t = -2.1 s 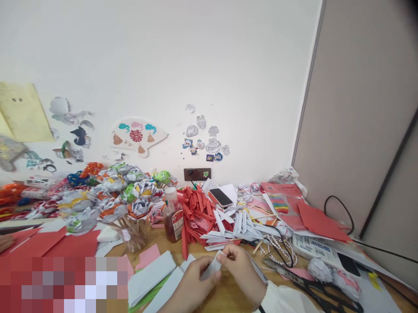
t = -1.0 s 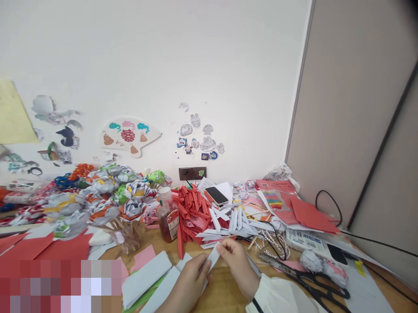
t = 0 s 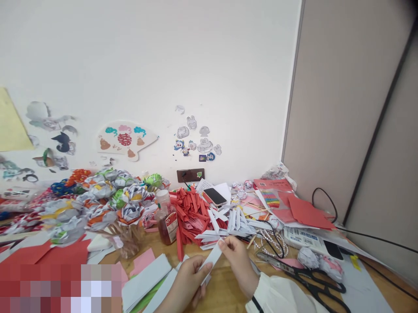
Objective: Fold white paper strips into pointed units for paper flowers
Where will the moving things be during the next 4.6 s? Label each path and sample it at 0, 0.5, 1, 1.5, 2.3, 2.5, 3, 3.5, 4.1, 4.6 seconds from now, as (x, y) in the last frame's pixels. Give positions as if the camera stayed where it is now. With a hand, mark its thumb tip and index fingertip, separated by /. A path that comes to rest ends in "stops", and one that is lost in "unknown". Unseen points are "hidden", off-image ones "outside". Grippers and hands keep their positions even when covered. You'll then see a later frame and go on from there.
white paper strip: (212, 258) (212, 252) (216, 252) (215, 250) (208, 268) (205, 276) (207, 263) (202, 277) (209, 277) (215, 280)
left hand: (213, 260)/(207, 274) (211, 257)/(205, 267) (212, 258)/(208, 270) (211, 257)/(206, 269) (216, 271)/(214, 281) (215, 266)/(212, 279) (215, 265)/(214, 272) (207, 256)/(214, 278) (215, 270)/(210, 265) (212, 266)/(213, 264)
right hand: (219, 241)/(224, 251) (212, 252)/(210, 255) (210, 253)/(212, 261) (222, 237)/(222, 251) (213, 249)/(215, 263) (210, 255)/(216, 270) (212, 250)/(217, 268) (214, 251)/(216, 269) (210, 254)/(211, 258) (215, 257)/(208, 255)

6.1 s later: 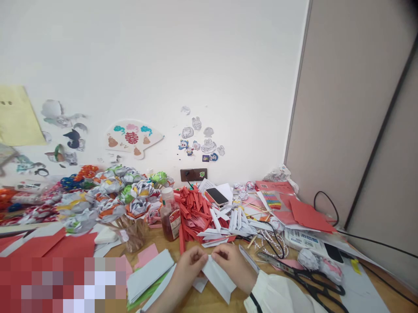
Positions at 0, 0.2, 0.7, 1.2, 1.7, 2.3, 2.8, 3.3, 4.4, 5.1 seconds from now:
white paper strip: (219, 277) (219, 278) (215, 273) (209, 240) (208, 239) (209, 241) (207, 243) (209, 248) (207, 276) (207, 270)
left hand: (211, 254)/(205, 260) (211, 255)/(207, 265) (209, 261)/(210, 271) (206, 248)/(202, 255) (210, 251)/(206, 257) (215, 256)/(210, 262) (216, 259)/(211, 264) (216, 259)/(211, 264) (214, 256)/(213, 262) (213, 256)/(214, 259)
right hand: (214, 255)/(211, 261) (214, 256)/(212, 262) (212, 259)/(213, 264) (210, 261)/(207, 262) (211, 253)/(212, 254) (214, 255)/(214, 248) (215, 250)/(213, 245) (216, 253)/(214, 236) (212, 255)/(213, 255) (216, 250)/(214, 255)

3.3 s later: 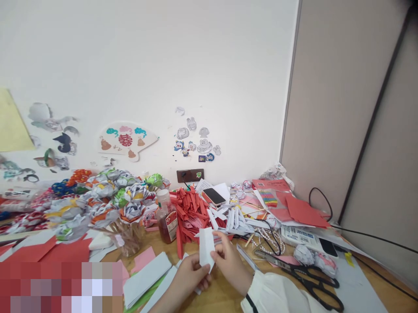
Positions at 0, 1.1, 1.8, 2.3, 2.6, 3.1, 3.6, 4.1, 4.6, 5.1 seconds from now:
white paper strip: (206, 249) (205, 277) (205, 271) (204, 274) (203, 279) (202, 280) (206, 285) (209, 284) (211, 287) (214, 293)
left hand: (213, 259)/(209, 265) (211, 257)/(211, 263) (210, 256)/(211, 259) (209, 256)/(210, 262) (211, 257)/(211, 264) (211, 256)/(209, 269) (206, 251)/(208, 267) (203, 246)/(209, 262) (209, 260)/(210, 269) (213, 268)/(210, 276)
right hand: (213, 254)/(211, 236) (209, 256)/(210, 256) (213, 250)/(211, 256) (210, 254)/(217, 268) (210, 258)/(218, 270) (210, 258)/(217, 271) (215, 265)/(222, 271) (214, 261)/(219, 270) (215, 263)/(220, 272) (217, 271)/(221, 276)

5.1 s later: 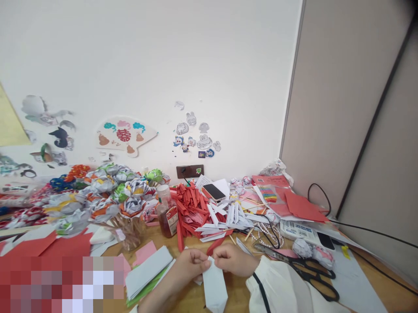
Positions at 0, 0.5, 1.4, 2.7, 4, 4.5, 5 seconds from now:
white paper strip: (214, 284) (217, 288) (207, 244) (209, 250) (209, 249) (211, 252) (210, 257)
left hand: (214, 261)/(211, 268) (215, 261)/(207, 269) (201, 240)/(200, 237) (205, 244)/(202, 248) (202, 243)/(198, 250) (207, 248)/(204, 251) (209, 251)/(205, 258)
right hand: (217, 264)/(221, 269) (213, 262)/(219, 268) (217, 240)/(213, 237) (216, 244)/(212, 247) (221, 239)/(221, 243) (218, 241)/(220, 249) (216, 249)/(214, 252)

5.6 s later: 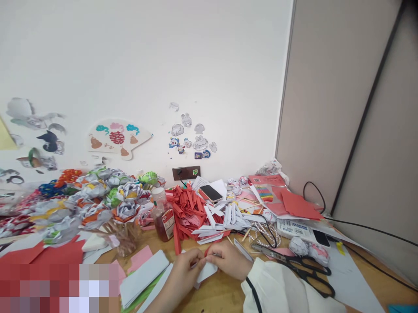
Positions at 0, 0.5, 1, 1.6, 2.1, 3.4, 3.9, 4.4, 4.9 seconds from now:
white paper strip: (206, 270) (208, 268) (202, 250) (201, 248) (202, 245) (204, 250) (207, 255) stops
left hand: (208, 258)/(205, 269) (211, 259)/(204, 269) (206, 253)/(199, 259) (199, 243)/(198, 246) (194, 243)/(194, 240) (203, 248)/(199, 251) (205, 250)/(201, 255) (205, 252)/(200, 258) (206, 254)/(203, 254)
right hand: (208, 258)/(208, 264) (212, 253)/(207, 254) (212, 245)/(209, 240) (209, 248)/(208, 244) (213, 239)/(210, 239) (211, 247)/(209, 251) (211, 249)/(210, 255) (212, 253)/(208, 255) (211, 252)/(207, 251)

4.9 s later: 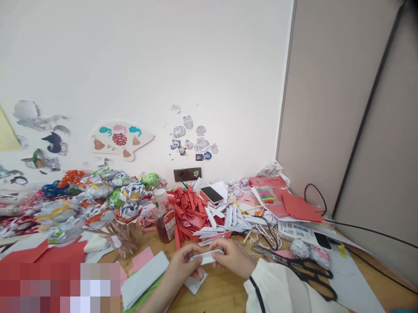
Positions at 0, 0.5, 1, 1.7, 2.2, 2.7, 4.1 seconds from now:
white paper strip: (206, 257) (205, 252) (205, 255) (203, 248) (202, 248) (201, 247) (208, 241)
left hand: (207, 256)/(204, 255) (203, 252)/(201, 247) (203, 249)/(198, 235) (194, 242)/(192, 235) (193, 240)/(191, 237) (191, 238)/(190, 236) (199, 276)/(198, 262)
right hand: (212, 254)/(208, 253) (209, 258)/(207, 251) (212, 253)/(210, 261) (212, 249)/(211, 256) (213, 249)/(212, 256) (212, 250)/(212, 260) (216, 242)/(218, 251)

